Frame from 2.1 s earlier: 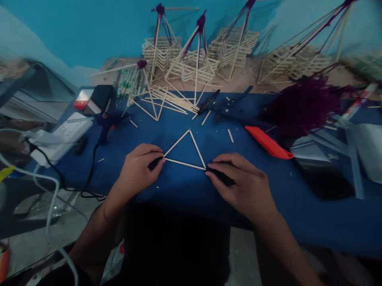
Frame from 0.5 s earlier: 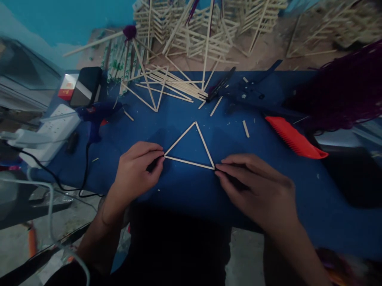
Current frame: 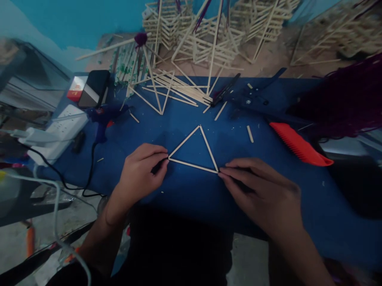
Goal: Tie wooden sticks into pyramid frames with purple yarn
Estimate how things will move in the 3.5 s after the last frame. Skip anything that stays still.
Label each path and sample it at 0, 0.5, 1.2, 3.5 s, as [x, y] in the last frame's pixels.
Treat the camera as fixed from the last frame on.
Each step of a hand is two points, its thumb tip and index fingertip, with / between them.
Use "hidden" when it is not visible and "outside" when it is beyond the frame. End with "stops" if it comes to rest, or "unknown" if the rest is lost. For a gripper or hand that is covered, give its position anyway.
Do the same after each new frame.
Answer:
blue hot glue gun: [104, 118] [104, 118] [99, 131] [357, 212]
left hand: [166, 157]/[171, 158] [160, 158]/[162, 158] [108, 148]/[103, 149] [187, 222]/[186, 223]
right hand: [225, 170]/[220, 172] [225, 171]/[222, 171] [228, 175]/[225, 177] [323, 224]/[303, 202]

